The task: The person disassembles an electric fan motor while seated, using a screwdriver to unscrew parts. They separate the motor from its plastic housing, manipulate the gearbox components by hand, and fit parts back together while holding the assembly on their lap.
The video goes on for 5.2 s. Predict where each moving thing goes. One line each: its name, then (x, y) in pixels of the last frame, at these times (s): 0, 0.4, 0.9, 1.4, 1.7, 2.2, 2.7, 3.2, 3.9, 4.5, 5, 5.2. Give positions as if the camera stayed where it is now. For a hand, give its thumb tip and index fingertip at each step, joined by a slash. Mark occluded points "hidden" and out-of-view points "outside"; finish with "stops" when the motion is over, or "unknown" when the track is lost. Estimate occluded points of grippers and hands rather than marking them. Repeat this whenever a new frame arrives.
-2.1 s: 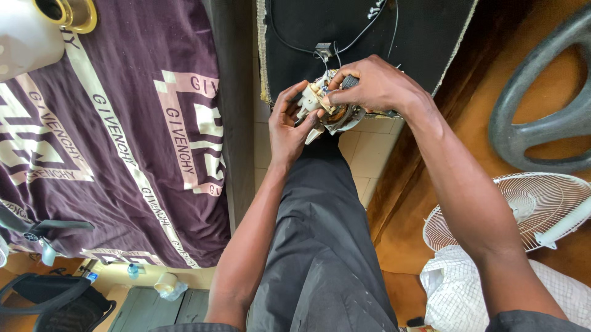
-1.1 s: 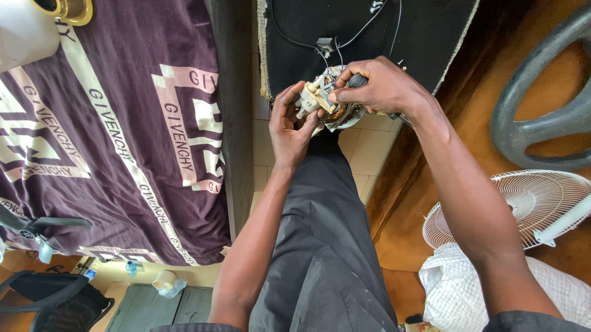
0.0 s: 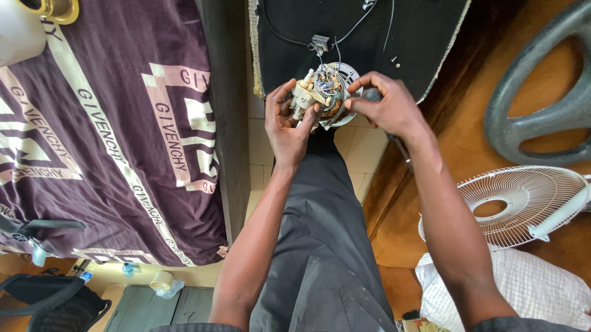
fan motor with copper coils and wires: (331, 94) (327, 92) (325, 88) (323, 88) (323, 87) (323, 85) (324, 84) (324, 85) (323, 79) (324, 75) stops
cream plastic gearbox: (306, 95) (297, 91) (290, 83) (288, 85) (286, 86) (285, 86) (290, 77) (290, 72) (287, 52) (282, 46) (284, 45) (281, 38)
black and red screwdriver: (384, 120) (368, 118) (366, 115) (365, 114) (365, 114) (365, 111) (366, 110) (364, 111) (367, 105) (370, 99) stops
left hand: (317, 107)/(293, 82) (310, 102)/(284, 77) (304, 91)/(277, 67) (301, 95)/(275, 69) (298, 95)/(273, 68) (297, 95)/(272, 69) (301, 89)/(280, 58) (301, 83)/(275, 52) (299, 66)/(280, 29) (294, 60)/(274, 22) (295, 59)/(279, 21) (288, 55)/(279, 13)
right hand: (347, 104)/(352, 93) (343, 93)/(349, 82) (342, 89)/(348, 77) (341, 88)/(346, 78) (341, 88)/(346, 77) (341, 84)/(346, 75) (342, 83)/(346, 73) (342, 83)/(347, 72) (346, 77)/(349, 67) (349, 70)/(352, 60) stops

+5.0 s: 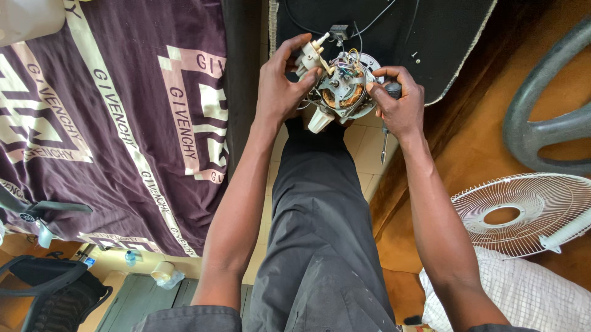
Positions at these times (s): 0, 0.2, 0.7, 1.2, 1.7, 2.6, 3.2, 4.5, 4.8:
fan motor with copper coils and wires: (344, 87) (344, 86) (343, 85) (345, 84) (342, 81) (348, 72) (353, 67) (372, 48) (365, 47)
cream plastic gearbox: (310, 57) (309, 51) (313, 52) (318, 56) (297, 52) (303, 114) (318, 111) (342, 99) (337, 90)
black and red screwdriver: (388, 113) (388, 114) (387, 113) (388, 112) (386, 109) (392, 107) (400, 105) (413, 74) (406, 70)
left hand: (319, 72)/(308, 34) (313, 68)/(310, 28) (311, 71)/(321, 31) (317, 75)/(327, 34) (300, 65)/(289, 27) (304, 126)/(292, 104) (319, 123)/(305, 98) (345, 110)/(332, 82) (340, 100)/(325, 75)
right hand: (371, 84)/(374, 75) (371, 83)/(374, 76) (369, 83)/(372, 75) (371, 83)/(374, 74) (370, 79)/(372, 71) (376, 68)/(378, 61) (382, 61)/(382, 55) (409, 33)/(409, 29) (402, 34)/(405, 27)

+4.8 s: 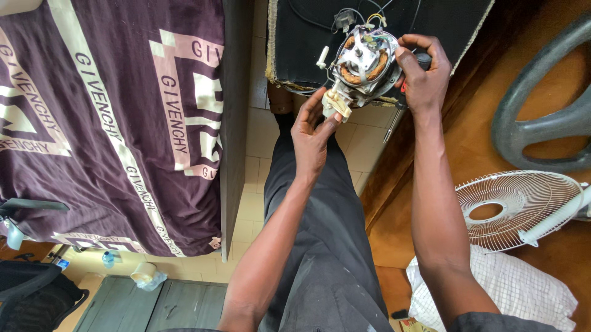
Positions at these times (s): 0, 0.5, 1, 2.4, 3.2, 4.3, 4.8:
fan motor with copper coils and wires: (364, 61) (356, 66) (364, 50) (358, 45) (421, 16) stops
cream plastic gearbox: (335, 104) (323, 102) (328, 93) (324, 85) (324, 85) (369, 86) (415, 59)
black and red screwdriver: (404, 85) (396, 102) (403, 90) (395, 94) (380, 120) (400, 147) (441, 124)
left hand: (339, 115)/(324, 89) (324, 112)/(310, 90) (331, 103)/(316, 79) (324, 96)/(312, 72) (323, 104)/(316, 67) (372, 117)/(369, 43) (390, 90)/(414, 6)
right hand: (400, 50)/(404, 42) (390, 58)/(396, 48) (401, 44)/(398, 45) (400, 52)/(401, 39) (376, 83)/(376, 75) (399, 108)/(391, 96) (465, 58)/(446, 57)

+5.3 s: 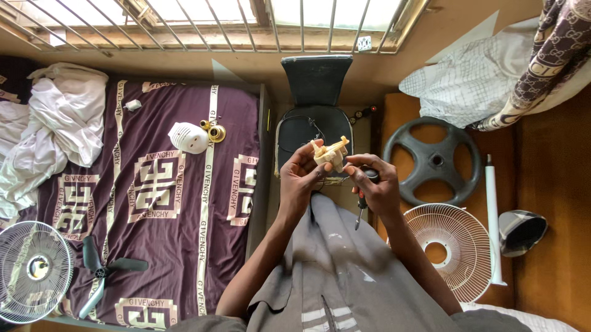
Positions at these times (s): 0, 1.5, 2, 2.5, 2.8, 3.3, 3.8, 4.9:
cream plastic gearbox: (331, 155) (345, 170) (333, 168) (318, 174) (325, 194) (325, 205) (325, 204) (330, 205)
black and red screwdriver: (364, 196) (387, 176) (371, 175) (400, 183) (452, 180) (436, 183) (430, 186) (423, 187)
left hand: (327, 165)/(320, 142) (346, 184)/(344, 145) (336, 183)/(328, 144) (306, 182)/(317, 154) (308, 197)/(329, 173) (308, 212)/(330, 185) (313, 213)/(333, 183) (321, 216)/(332, 185)
right hand: (351, 168)/(348, 160) (357, 175)/(355, 160) (344, 171)/(345, 160) (429, 139)/(426, 139) (549, 160)/(511, 146) (543, 172)/(512, 143) (533, 172)/(505, 149) (524, 175)/(494, 157)

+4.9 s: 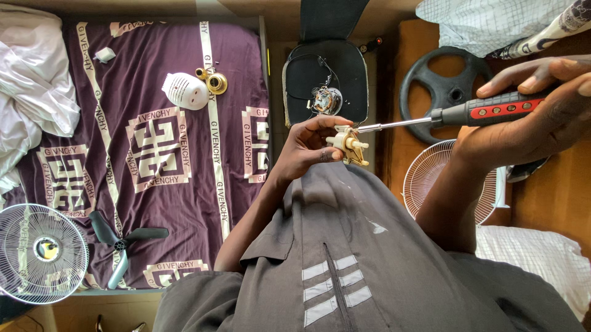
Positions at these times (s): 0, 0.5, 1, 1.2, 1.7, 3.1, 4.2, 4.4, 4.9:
cream plastic gearbox: (348, 144) (349, 144) (342, 134) (342, 135) (337, 137) (335, 147) (334, 146) (331, 146) (328, 147)
black and red screwdriver: (462, 114) (461, 114) (449, 114) (446, 117) (433, 115) (438, 124) (446, 117) (443, 119) (433, 121)
left hand: (340, 156)/(348, 122) (342, 155)/(349, 121) (337, 146)/(340, 115) (335, 146)/(339, 115) (331, 148)/(333, 118) (330, 160)/(333, 125) (327, 160)/(333, 121) (325, 160)/(329, 122) (321, 157)/(326, 124)
right hand: (590, 89)/(550, 72) (589, 86)/(550, 72) (569, 92)/(531, 83) (566, 101)/(526, 88) (534, 90)/(507, 79) (470, 118)/(486, 108) (475, 124)/(482, 77) (456, 130)/(488, 89) (444, 121)/(465, 87)

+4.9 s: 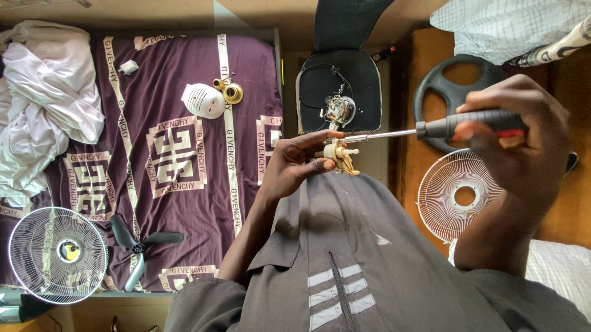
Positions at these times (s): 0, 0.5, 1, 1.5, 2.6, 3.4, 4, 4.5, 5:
cream plastic gearbox: (339, 154) (342, 155) (345, 140) (357, 140) (379, 150) (371, 148) (346, 150) (345, 155) (345, 147)
black and red screwdriver: (443, 128) (449, 137) (454, 113) (473, 112) (491, 105) (495, 116) (464, 117) (511, 118) (394, 137)
left hand: (332, 164)/(338, 132) (337, 167)/(341, 134) (339, 152)/(342, 119) (352, 152)/(353, 118) (374, 164)/(372, 129) (366, 163)/(364, 126) (339, 163)/(341, 128) (336, 170)/(343, 132) (345, 165)/(345, 130)
right hand: (453, 129)/(474, 95) (456, 141)/(486, 100) (470, 123)/(509, 68) (490, 122)/(530, 66) (520, 104)/(542, 57) (521, 136)/(565, 55) (480, 126)/(564, 45) (516, 122)/(570, 80) (360, 140)/(369, 132)

